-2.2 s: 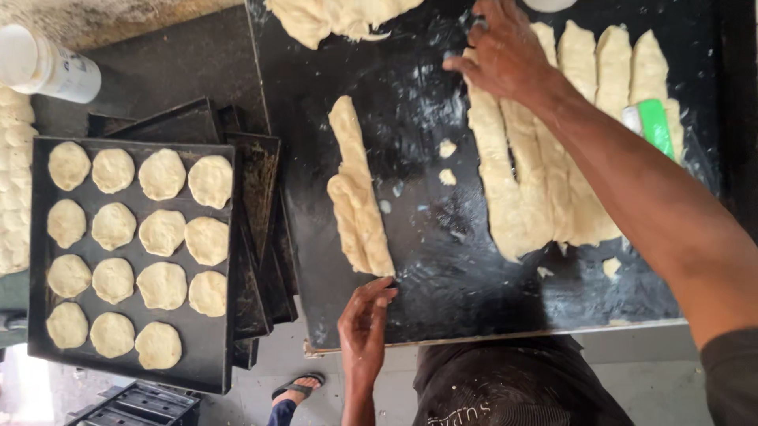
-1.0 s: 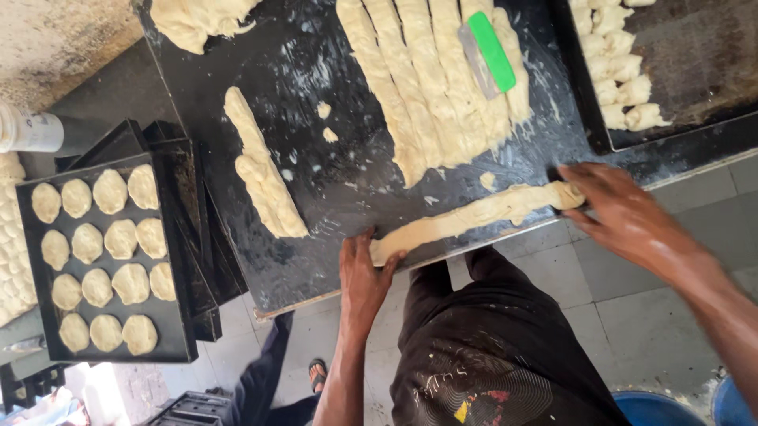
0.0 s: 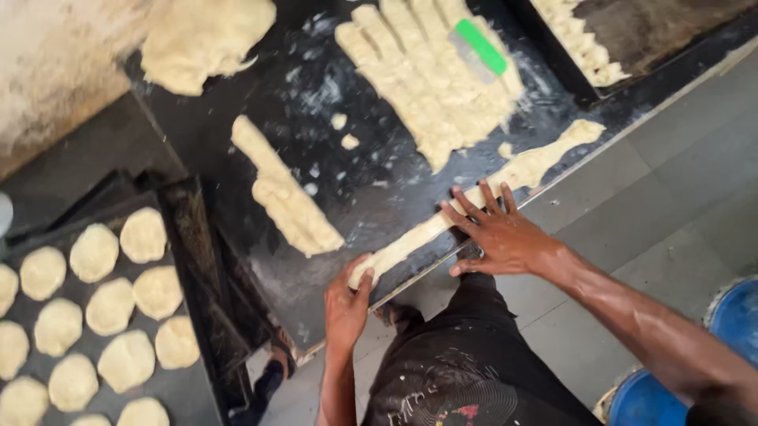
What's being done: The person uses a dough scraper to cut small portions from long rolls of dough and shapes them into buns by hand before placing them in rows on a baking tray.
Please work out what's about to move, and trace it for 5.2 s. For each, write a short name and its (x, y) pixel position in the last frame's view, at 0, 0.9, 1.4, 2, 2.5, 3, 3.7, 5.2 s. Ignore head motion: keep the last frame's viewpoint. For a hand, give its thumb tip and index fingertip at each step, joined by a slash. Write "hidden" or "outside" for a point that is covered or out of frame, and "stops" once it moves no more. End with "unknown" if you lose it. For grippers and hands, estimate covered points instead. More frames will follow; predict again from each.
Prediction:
green-handled dough scraper: (478, 50) (478, 50) (449, 119) (418, 191) (328, 255) (400, 207) (487, 138) (567, 99)
long dough strip: (471, 201) (451, 219) (432, 222) (387, 242) (449, 225) (474, 215) (474, 215) hidden
small dough piece: hidden hidden hidden hidden hidden (329, 299) (362, 283) (441, 248)
left hand: (374, 264)/(371, 250) (316, 310)/(310, 293) (329, 300)/(314, 290) (326, 298)/(315, 284) (349, 316)/(318, 293) (318, 303)/(316, 285) (373, 293)/(361, 274) (442, 245)/(433, 227)
right hand: (454, 273)/(441, 202) (352, 359)/(325, 302) (417, 125)/(401, 99) (387, 187)/(379, 167) (322, 282)/(304, 262) (381, 230)/(371, 205) (468, 163)/(466, 136) (581, 87)/(579, 59)

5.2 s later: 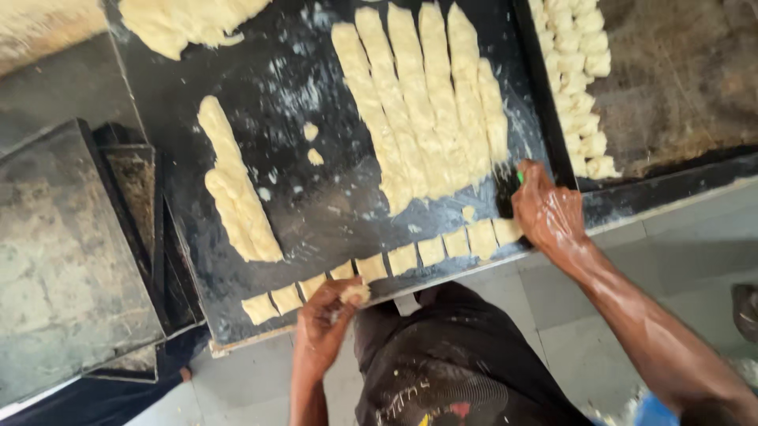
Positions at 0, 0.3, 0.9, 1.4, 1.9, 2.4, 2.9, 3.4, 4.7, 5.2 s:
green-handled dough scraper: (520, 178) (432, 99) stops
small dough piece: (355, 293) (408, 271) (339, 242) (333, 172) (355, 217) (367, 204) (477, 190) (593, 71) hidden hidden
small dough piece: hidden (560, 210) (473, 195) (331, 202) hidden hidden hidden hidden hidden hidden
small dough piece: (507, 231) (507, 231) (507, 231) (507, 231) (507, 231) (507, 231) (507, 231) (507, 231) (336, 256) (391, 312)
left hand: (357, 292)/(355, 271) (404, 275)/(403, 253) (339, 245)/(337, 224) (333, 176)/(328, 164) (351, 229)/(350, 194) (362, 221)/(368, 200) (464, 190)/(474, 177) (505, 164)/(507, 146) (332, 256)/(343, 236) (359, 240)/(359, 223)
right hand: (525, 181)/(529, 156) (529, 104)/(532, 75) (477, 212)/(474, 199) (369, 220)/(352, 207) (354, 219)/(348, 198) (375, 220)/(377, 195) (491, 204)/(485, 178) (600, 64)/(600, 60) (354, 259)/(343, 247) (393, 282)/(379, 278)

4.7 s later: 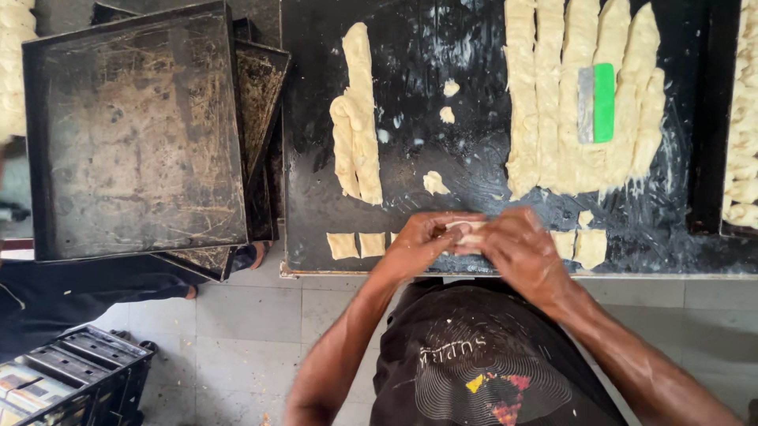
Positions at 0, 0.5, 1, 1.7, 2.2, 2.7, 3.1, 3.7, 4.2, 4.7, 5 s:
small dough piece: (467, 233) (514, 302) (570, 231) (748, 151) outside outside outside outside outside hidden hidden
small dough piece: hidden hidden hidden (616, 232) (580, 227) (515, 236) (491, 232) (591, 218) outside outside outside
small dough piece: hidden hidden hidden hidden hidden hidden hidden hidden (640, 228) (575, 226) (480, 167)
small dough piece: hidden hidden hidden hidden hidden hidden hidden hidden hidden (516, 229) (453, 145)
left hand: (461, 232)/(477, 216) (490, 225)/(493, 209) (558, 216)/(564, 209) (574, 202)/(574, 188) (570, 230)/(575, 218) (504, 235)/(516, 220) (494, 242)/(498, 217) (573, 225)/(575, 216) (643, 176)/(667, 158) (516, 242)/(530, 227) (464, 161)/(458, 143)
right hand: (482, 241)/(478, 227) (524, 274)/(508, 266) (577, 246)/(567, 219) outside (637, 243)/(637, 224) (524, 252)/(515, 233) (505, 242)/(501, 235) (595, 259)/(598, 225) outside (559, 259)/(559, 241) (480, 202)/(476, 188)

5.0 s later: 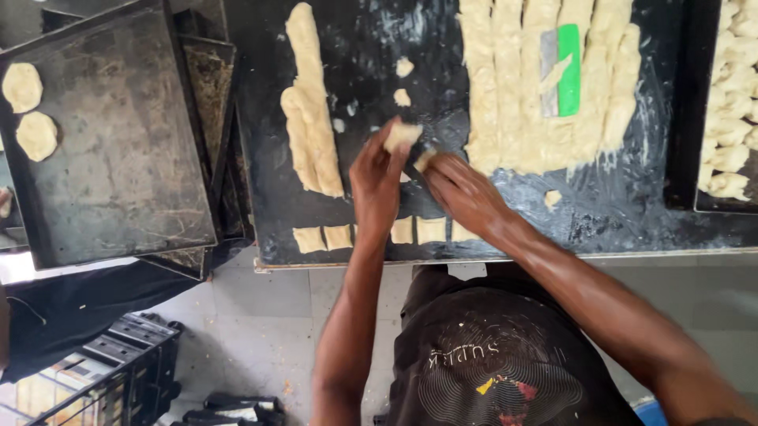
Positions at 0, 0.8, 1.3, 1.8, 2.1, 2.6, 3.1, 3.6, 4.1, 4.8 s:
small dough piece: (424, 161) (479, 210) (537, 211) (665, 205) outside (750, 143) stops
small dough piece: (403, 136) (409, 164) (409, 164) (409, 164) (409, 164) (409, 164) hidden hidden hidden hidden
small dough piece: (463, 231) (463, 231) hidden hidden hidden (458, 211) (367, 206) (420, 216) (464, 222) (560, 222)
left hand: (410, 153)/(405, 134) (478, 222)/(480, 178) (517, 230)/(526, 211) (635, 213)/(650, 197) (613, 161)/(639, 137) (456, 228)/(470, 208) (360, 217)/(356, 199) (411, 223)/(427, 204) (449, 237)/(456, 203) (579, 217)/(593, 209)
right hand: (441, 192)/(435, 178) (487, 211)/(494, 191) (531, 231)/(533, 202) (649, 231)/(662, 207) outside (530, 204)/(526, 192) (414, 202)/(406, 190) (424, 238)/(413, 220) (471, 231)/(465, 216) (617, 237)/(621, 216)

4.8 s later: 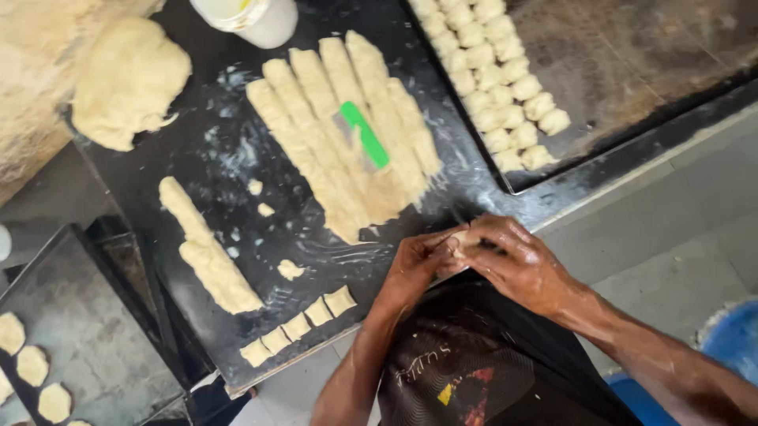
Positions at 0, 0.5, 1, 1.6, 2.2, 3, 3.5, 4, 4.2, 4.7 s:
small dough piece: (459, 241) (577, 152) (577, 152) hidden hidden hidden hidden hidden hidden hidden
small dough piece: (340, 301) (340, 301) (343, 268) (359, 281) (373, 275) (452, 192) outside hidden hidden hidden
small dough piece: (317, 312) (317, 312) (317, 312) (317, 312) (317, 312) (317, 312) (318, 312) (319, 312) (307, 294) (321, 306)
left hand: (453, 243)/(466, 228) (341, 256)/(339, 237) (315, 287)/(314, 273) (331, 305)/(333, 276) (343, 303)/(340, 282) (430, 212)/(438, 186) (300, 250)/(302, 238) (306, 325)/(308, 310) (280, 312)/(281, 299) (292, 334)/(291, 312)
right hand: (474, 256)/(467, 238) (606, 162)/(613, 131) (372, 195)/(370, 190) (334, 314)/(322, 303) (356, 298)/(347, 292) (452, 189)/(445, 176) outside (375, 104)/(369, 94) (328, 214)/(318, 209) (314, 171)/(311, 163)

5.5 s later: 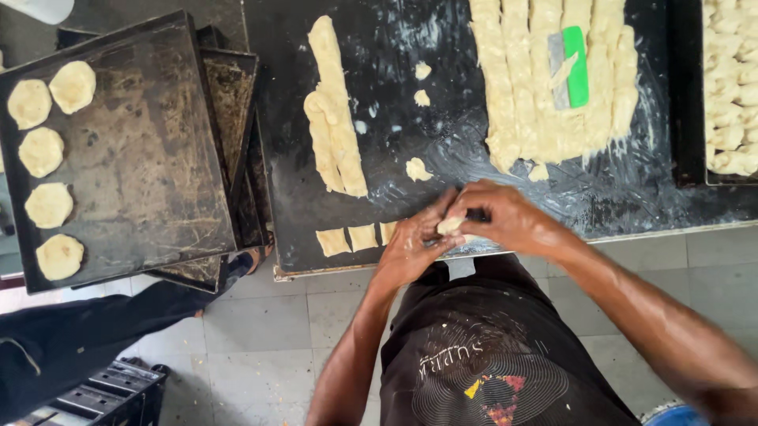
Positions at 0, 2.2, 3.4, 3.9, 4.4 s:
small dough piece: (390, 232) (382, 207) (411, 218) (478, 210) (634, 145)
left hand: (455, 236)/(448, 196) (374, 215)/(377, 201) (418, 229)/(429, 208) (475, 224)/(473, 196) (594, 176)/(617, 150)
right hand: (463, 225)/(454, 206) (476, 141)/(472, 127) (435, 236)/(419, 221) (491, 218)/(482, 204) (623, 156)/(618, 138)

